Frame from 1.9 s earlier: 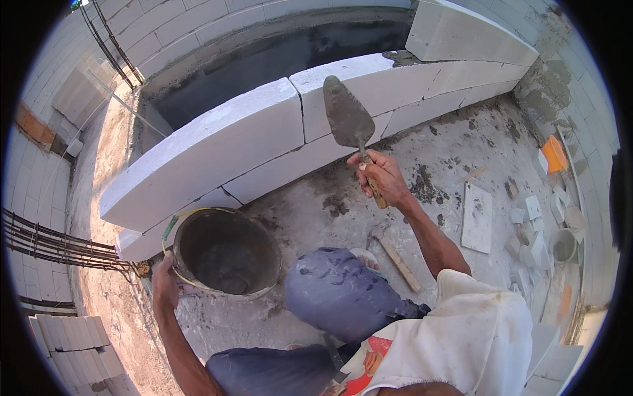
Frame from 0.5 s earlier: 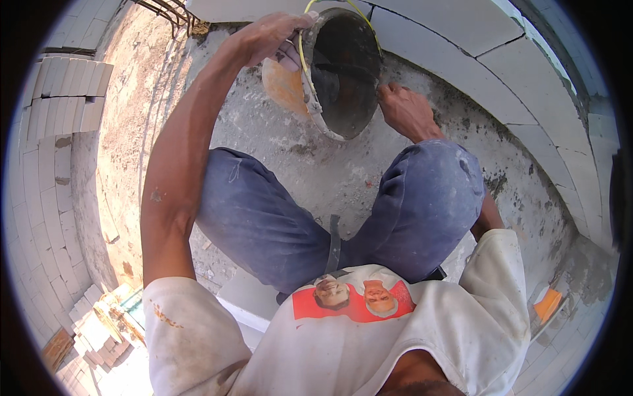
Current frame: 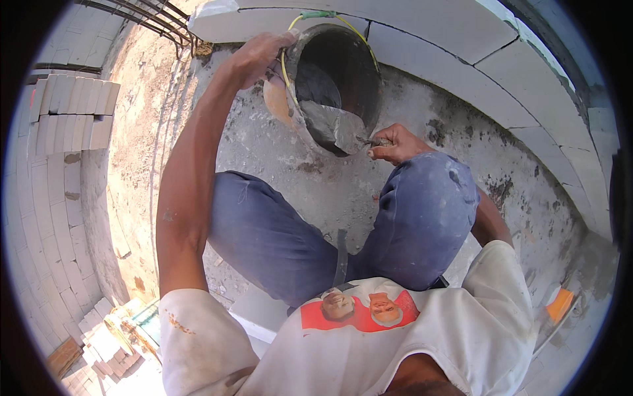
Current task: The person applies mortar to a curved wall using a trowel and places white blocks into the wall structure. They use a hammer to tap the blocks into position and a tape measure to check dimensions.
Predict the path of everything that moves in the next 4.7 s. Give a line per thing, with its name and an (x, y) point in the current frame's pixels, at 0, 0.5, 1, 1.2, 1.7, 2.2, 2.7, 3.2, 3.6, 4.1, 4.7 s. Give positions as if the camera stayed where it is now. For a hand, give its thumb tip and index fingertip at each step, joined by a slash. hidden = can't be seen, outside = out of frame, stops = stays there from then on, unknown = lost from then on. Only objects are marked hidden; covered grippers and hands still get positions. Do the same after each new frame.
mortar bucket with yellow handle: (328, 89) (321, 79) (322, 79) (325, 78) (328, 89) (322, 83) (321, 79) (329, 81) (324, 88) (325, 92) (326, 79)
wooden-handled trowel: (341, 131) (535, 51) (445, 4) outside (351, 106) (339, 125) outside (542, 46) (416, 71) (341, 134) (527, 43)
left hand: (294, 33)/(294, 53) (265, 36)/(277, 52) (270, 36)/(278, 53) (275, 33)/(283, 52) (296, 34)/(300, 54) (285, 32)/(292, 47) (278, 35)/(286, 48) (286, 29)/(295, 51) (294, 30)/(294, 53) (295, 34)/(296, 51) (280, 28)/(284, 43)
right hand: (373, 153)/(377, 153) (495, 73)/(499, 71) (440, 52)/(452, 37) (418, 50)/(426, 32) (384, 124)/(383, 118) (370, 154)/(373, 158) (493, 15)/(493, 3) (566, 87)/(563, 85) (449, 112)/(450, 101) (377, 150)/(377, 146) (528, 103)/(523, 96)

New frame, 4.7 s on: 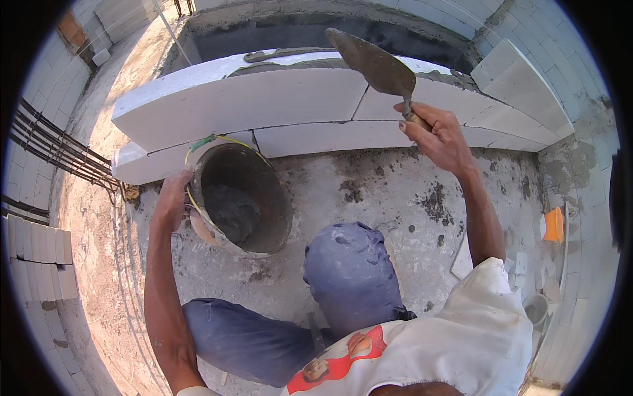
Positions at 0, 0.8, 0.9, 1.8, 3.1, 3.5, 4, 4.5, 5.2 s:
wooden-handled trowel: (384, 73) (423, 67) (401, 71) (269, 233) (238, 130) (265, 199) (266, 232) (367, 128) (489, 87)
left hand: (187, 166)/(196, 176) (190, 163)/(200, 175) (192, 165)/(201, 178) (199, 166)/(208, 183) (186, 168)/(198, 182) (195, 170)/(202, 178) (196, 165)/(204, 171) (181, 167)/(191, 176) (182, 163)/(186, 167)
right hand: (405, 128)/(401, 123) (451, 98)/(450, 97) (419, 97)/(418, 91) (303, 238)/(304, 233) (285, 147)/(280, 130) (295, 206)/(297, 200) (299, 239)/(304, 233) (388, 168)/(390, 165) (499, 97)/(499, 109)

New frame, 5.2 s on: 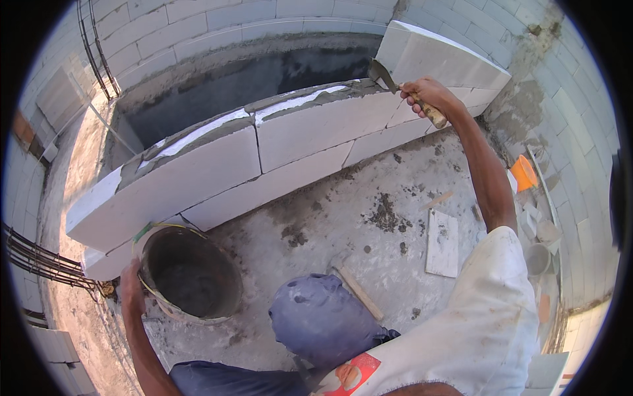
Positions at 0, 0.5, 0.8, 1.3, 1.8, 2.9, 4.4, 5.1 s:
mortar bucket with yellow handle: (190, 273) (189, 272) (187, 274) (186, 273) (189, 272) (170, 323) (173, 333) (173, 333)
wooden-handled trowel: (388, 79) (415, 48) (394, 76) (390, 92) (433, 65) (178, 300) (189, 307) (189, 307)
left hand: (132, 261)/(138, 262) (132, 262)/(137, 262) (127, 263)/(138, 269) (128, 264)/(141, 267) (129, 260)/(144, 265) (152, 354)/(164, 345) outside outside
right hand: (402, 85)/(407, 97) (431, 60)/(428, 74) (414, 90)/(410, 103) (414, 105)/(415, 118) (447, 83)/(443, 96) (204, 287)/(193, 282) (323, 298)/(308, 289) unknown

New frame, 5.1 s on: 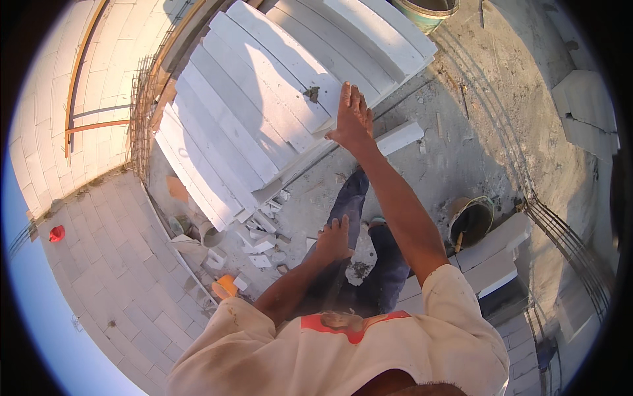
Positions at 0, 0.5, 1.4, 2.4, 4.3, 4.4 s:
white block: (374, 32) (374, 32) (345, 9) (432, 325) (396, 339) (396, 339)
white block with mortar spot: (285, 59) (301, 65) (339, 83) stops
left hand: (352, 253)/(343, 215) (344, 221)/(339, 204) (349, 247)/(348, 222) (393, 261)/(400, 245) (389, 247)/(389, 231) (389, 247)/(389, 232)
right hand: (336, 129)/(351, 87) (359, 142)/(370, 111) (382, 61)/(394, 33) (408, 333)/(424, 336) (378, 343)/(390, 348) (378, 343)/(390, 348)

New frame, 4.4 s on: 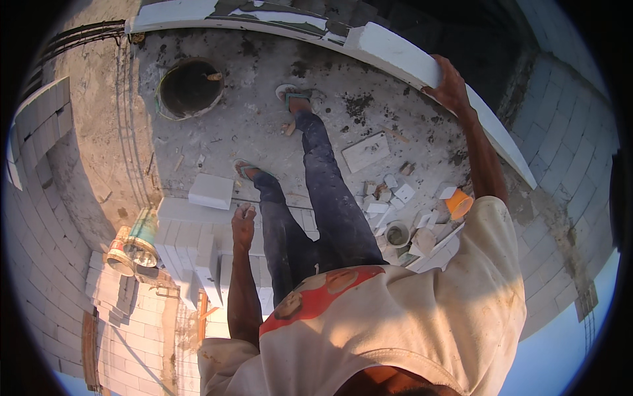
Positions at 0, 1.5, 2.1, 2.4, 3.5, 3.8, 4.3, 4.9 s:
claw hammer: (291, 127) (291, 127) (299, 104) (331, 109) (377, 84) (371, 86) (351, 76) (258, 53)
white block: (405, 57) (380, 24) (380, 24) (380, 24) (388, 44) (398, 45) stops
left hand: (253, 208)/(249, 204) (226, 185)/(217, 148) (202, 161)/(203, 134) (368, 83)/(412, 72) (391, 62)/(435, 55) stops
right hand: (425, 90)/(434, 57) (286, 141)/(291, 141) (289, 115)/(296, 119) (324, 114)/(323, 110) (376, 79)/(376, 84) (372, 81)/(373, 87) (350, 71)/(349, 80) (250, 85)/(269, 62)

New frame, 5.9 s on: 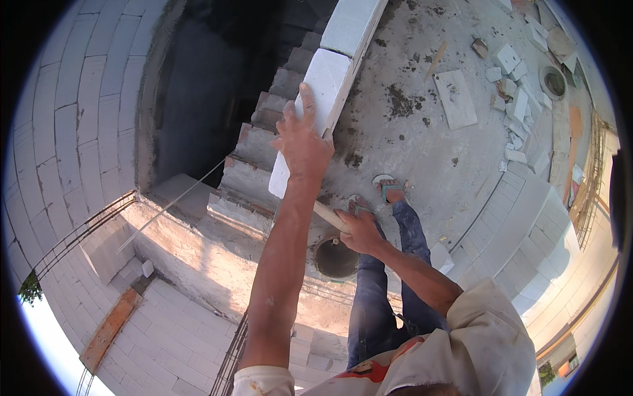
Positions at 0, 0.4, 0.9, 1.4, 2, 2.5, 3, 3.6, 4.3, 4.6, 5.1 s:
wooden-handled trowel: (335, 243) (335, 243) (335, 243) (335, 243) (335, 243) (335, 243) (335, 243) (335, 243) (333, 249) (332, 230) (334, 221)
claw hammer: (328, 215) (398, 158) (382, 86) (398, 105) (369, 94) (366, 94) (374, 85) (416, 196) hidden hidden hidden
white block: (315, 104) (314, 118) (311, 117) (314, 114) (315, 124) (316, 116) (317, 117) (307, 112) stops
left hand: (321, 136)/(303, 86) (323, 134)/(307, 86) (323, 131)/(306, 85) (318, 130)/(283, 101) (302, 152)/(289, 136) (304, 150)/(290, 135) (305, 150)/(290, 136) (367, 238)/(342, 235) (339, 281)/(345, 273) (332, 275)/(332, 267) (330, 267)/(333, 259)
right hand: (341, 229)/(336, 206) (397, 191)/(395, 175) (391, 111)/(396, 123) (411, 129)/(409, 146) (379, 122)/(384, 135) (379, 124)/(388, 137) (383, 112)/(394, 125) (420, 205)/(425, 204) (340, 243)/(335, 241) (336, 227)/(334, 224) (344, 215)/(337, 214)

